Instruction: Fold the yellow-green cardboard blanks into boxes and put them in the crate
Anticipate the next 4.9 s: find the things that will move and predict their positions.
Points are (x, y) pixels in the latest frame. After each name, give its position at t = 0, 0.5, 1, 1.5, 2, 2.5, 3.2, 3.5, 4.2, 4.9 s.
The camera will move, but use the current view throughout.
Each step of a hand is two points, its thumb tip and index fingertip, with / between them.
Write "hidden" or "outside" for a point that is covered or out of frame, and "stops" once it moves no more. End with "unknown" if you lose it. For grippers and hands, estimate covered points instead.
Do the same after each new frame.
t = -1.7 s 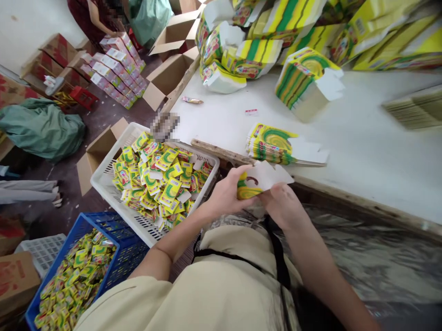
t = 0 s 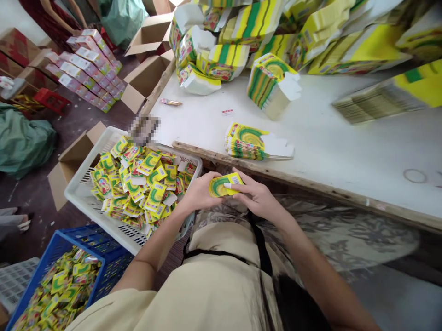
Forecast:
yellow-green cardboard box: (226, 185) (157, 175) hidden hidden hidden hidden hidden hidden hidden hidden
yellow-green cardboard box: hidden (250, 135) (210, 167) (220, 172) (227, 185) (234, 192) (224, 187) stops
left hand: (227, 199)/(225, 178) (171, 183)/(155, 168) (211, 168)/(219, 155) (216, 173)/(214, 165) (231, 203)/(224, 171) (236, 203)/(233, 176) (229, 196)/(227, 178) (228, 196)/(226, 176) (227, 196)/(229, 178) (228, 197)/(232, 178)
right hand: (233, 193)/(226, 186) (258, 148)/(262, 136) (228, 177)/(234, 167) (225, 185)/(226, 177) (234, 194)/(224, 193) (234, 183)/(225, 176) (230, 192)/(222, 180) (228, 194)/(220, 188) (228, 195)/(222, 191) (229, 192)/(224, 191)

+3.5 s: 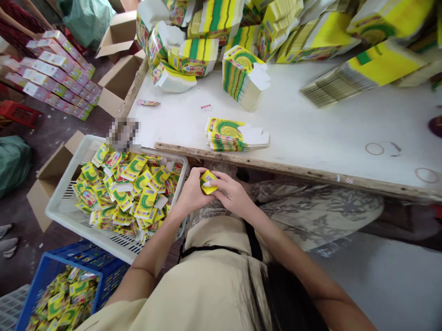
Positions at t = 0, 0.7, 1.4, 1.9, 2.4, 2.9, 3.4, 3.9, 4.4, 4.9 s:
left hand: (213, 192)/(209, 173) (213, 192)/(212, 175) (214, 193)/(215, 174) (211, 193)/(215, 173) (212, 193)/(218, 172) (212, 194)/(217, 173) (212, 194)/(218, 174) (216, 193)/(217, 170) (217, 192)/(215, 173) (210, 184)/(192, 164)
right hand: (213, 190)/(204, 185) (213, 191)/(207, 188) (214, 188)/(209, 187) (212, 191)/(205, 184) (214, 191)/(206, 185) (214, 191)/(206, 185) (213, 191)/(206, 187) (214, 192)/(209, 183) (215, 192)/(211, 183) (220, 189)/(216, 177)

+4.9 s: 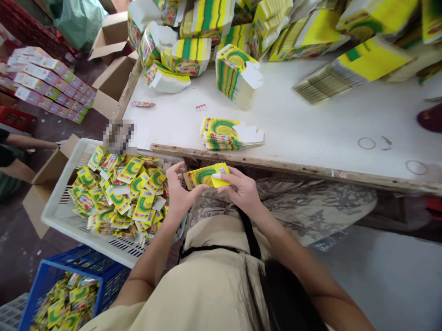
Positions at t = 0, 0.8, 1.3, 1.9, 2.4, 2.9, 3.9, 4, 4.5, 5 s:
yellow-green cardboard box: (208, 177) (202, 178) (206, 179) (205, 178) (118, 187) stops
yellow-green cardboard box: hidden hidden hidden hidden (223, 128) (195, 152) (197, 159) (204, 157) (242, 163) (250, 163)
left hand: (206, 184)/(188, 165) (195, 177)/(186, 170) (198, 177)/(187, 169) (198, 176)/(189, 166) (127, 186)/(113, 185) (197, 154)/(199, 143) (194, 159)/(197, 156) (201, 155)/(197, 157) (238, 188)/(234, 159) (250, 174)/(258, 147)
right hand: (217, 189)/(213, 177) (212, 186)/(208, 166) (214, 186)/(209, 182) (215, 183)/(209, 172) (232, 138)/(233, 126) (214, 156)/(218, 141) (207, 172)/(204, 166) (216, 167)/(210, 164) (254, 168)/(248, 160) (263, 147)/(240, 141)

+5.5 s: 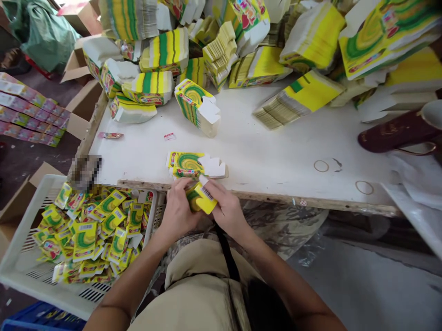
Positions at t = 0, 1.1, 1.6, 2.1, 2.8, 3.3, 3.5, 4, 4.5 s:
yellow-green cardboard box: hidden (186, 162) (171, 175) (164, 184) (162, 189) (174, 193) (179, 196) (195, 203) (187, 199)
right hand: (209, 198)/(200, 178) (195, 173)/(196, 160) (190, 181)/(191, 173) (177, 202)/(179, 187) (178, 206)/(176, 197) (192, 195)/(193, 199) (203, 193)/(196, 200) (189, 200)/(185, 180) (194, 198)/(180, 180)

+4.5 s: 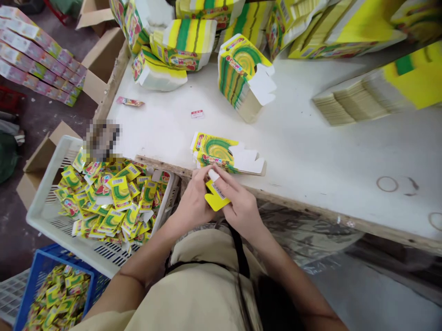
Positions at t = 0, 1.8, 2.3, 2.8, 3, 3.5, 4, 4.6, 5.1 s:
yellow-green cardboard box: hidden (173, 175) (200, 194) (189, 174) (190, 175) (219, 180) (220, 189) (215, 189) (215, 183)
left hand: (218, 199)/(213, 169) (160, 174)/(186, 164) unknown
right hand: (224, 193)/(214, 170) (192, 213)/(197, 191) (202, 195)/(212, 189) (201, 209)/(207, 182) (196, 208)/(202, 179) (234, 192)/(223, 185) (230, 193)/(244, 158) (211, 199)/(210, 167) (224, 192)/(215, 184)

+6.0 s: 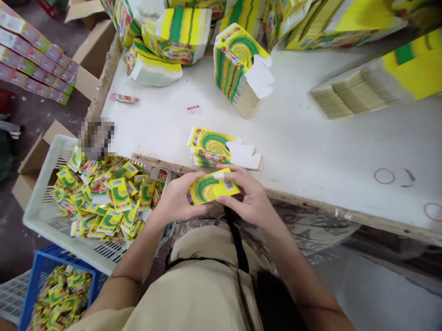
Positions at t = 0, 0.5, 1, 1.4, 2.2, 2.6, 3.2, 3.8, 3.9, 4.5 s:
yellow-green cardboard box: (214, 187) (57, 160) hidden hidden hidden hidden hidden hidden hidden hidden
yellow-green cardboard box: hidden (214, 143) (218, 148) (220, 148) (185, 172) (207, 172) (218, 185) (219, 183) stops
left hand: (210, 203)/(210, 176) (153, 183)/(127, 160) (205, 171)/(208, 151) (206, 171)/(208, 152) (168, 178)/(195, 164) (191, 165)/(194, 166) (225, 222)/(224, 176) (226, 196)/(219, 168) (227, 196)/(220, 164) (227, 195)/(224, 163)
right hand: (212, 196)/(209, 178) (220, 169)/(220, 155) (227, 160)/(227, 148) (230, 159)/(233, 150) (193, 203)/(200, 173) (216, 184)/(211, 186) (226, 191)/(216, 192) (226, 178)/(224, 156) (224, 177)/(221, 158) (237, 171)/(219, 164)

